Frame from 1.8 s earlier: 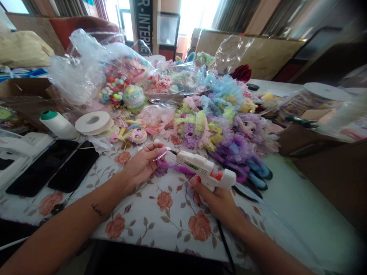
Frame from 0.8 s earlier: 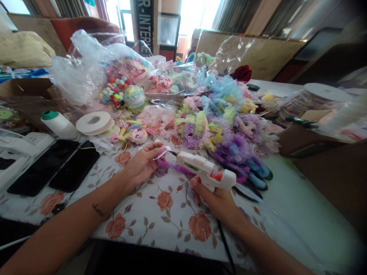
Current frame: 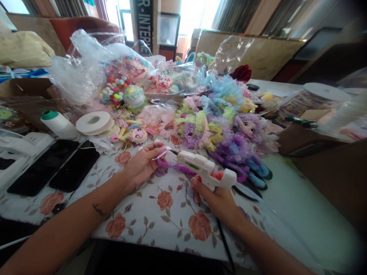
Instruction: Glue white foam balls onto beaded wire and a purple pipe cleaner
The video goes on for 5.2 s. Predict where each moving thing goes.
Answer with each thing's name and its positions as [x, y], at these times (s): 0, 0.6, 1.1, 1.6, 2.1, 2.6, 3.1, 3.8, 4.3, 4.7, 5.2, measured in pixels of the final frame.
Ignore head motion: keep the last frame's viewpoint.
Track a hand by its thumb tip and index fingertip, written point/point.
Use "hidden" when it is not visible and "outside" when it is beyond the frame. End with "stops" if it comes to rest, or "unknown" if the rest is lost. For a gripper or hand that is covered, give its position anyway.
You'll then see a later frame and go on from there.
white hot glue gun: [206, 169] [206, 169] [205, 169] [203, 171] [205, 169] [208, 169] [355, 172] [322, 180] stops
purple pipe cleaner with beaded wire and foam ball: [173, 166] [173, 166] [172, 166] [172, 165] [173, 166] [175, 165] [192, 171] [191, 171] [176, 165] stops
left hand: [166, 149]/[164, 144] [166, 150]/[165, 145] [165, 149]/[163, 144] [164, 148]/[164, 144] [164, 148]/[164, 143] [164, 148]/[162, 144] [162, 149]/[162, 144] [166, 150]/[163, 144] [167, 149]/[165, 144] [174, 156]/[175, 154] [169, 153]/[178, 149]
right hand: [192, 178]/[194, 189] [192, 178]/[195, 189] [192, 178]/[193, 189] [190, 179]/[193, 191] [191, 178]/[194, 187] [192, 177]/[190, 179] [306, 171]/[306, 178] [290, 193]/[317, 221] [174, 154]/[173, 152] [177, 162]/[177, 159] [178, 161]/[183, 160]

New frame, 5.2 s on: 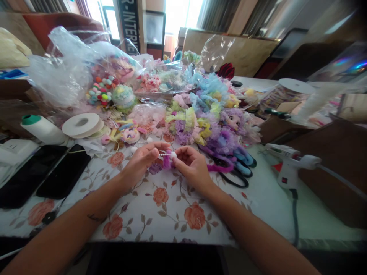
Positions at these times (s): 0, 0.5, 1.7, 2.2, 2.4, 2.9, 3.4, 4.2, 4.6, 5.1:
purple pipe cleaner with beaded wire and foam ball: [170, 162] [169, 163] [175, 165] [176, 164] [176, 164] [179, 161] [178, 164] [170, 160] [175, 163] [175, 163]
left hand: [161, 149]/[170, 146] [167, 155]/[167, 153] [160, 151]/[163, 152] [160, 150]/[160, 150] [161, 151]/[158, 152] [164, 153]/[162, 154] [165, 152]/[163, 151] [162, 153]/[163, 151] [163, 152]/[159, 145] [165, 153]/[155, 134]
right hand: [171, 156]/[176, 156] [169, 159]/[174, 157] [158, 165]/[163, 160] [161, 160]/[163, 164] [167, 161]/[167, 161] [168, 156]/[168, 156] [171, 157]/[170, 162] [169, 160]/[162, 163] [170, 159]/[166, 161] [168, 159]/[168, 161]

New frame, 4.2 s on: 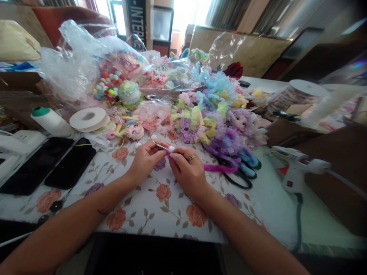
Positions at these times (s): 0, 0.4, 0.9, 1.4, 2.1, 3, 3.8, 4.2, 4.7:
purple pipe cleaner with beaded wire and foam ball: [175, 157] [180, 160] [180, 161] [184, 161] [178, 164] [178, 166] [178, 161] [187, 158] [190, 156]
left hand: [168, 149]/[168, 148] [169, 149]/[164, 142] [171, 150]/[161, 131] [171, 155]/[161, 124] [168, 160]/[174, 130] [166, 166]/[183, 137] [167, 163]/[183, 139] [172, 154]/[167, 125] [162, 139]/[158, 146]
right hand: [173, 157]/[166, 159] [175, 156]/[171, 158] [173, 157]/[172, 158] [176, 157]/[175, 158] [175, 160]/[168, 159] [179, 164]/[164, 154] [175, 165]/[171, 152] [180, 156]/[182, 139] [185, 149]/[189, 135]

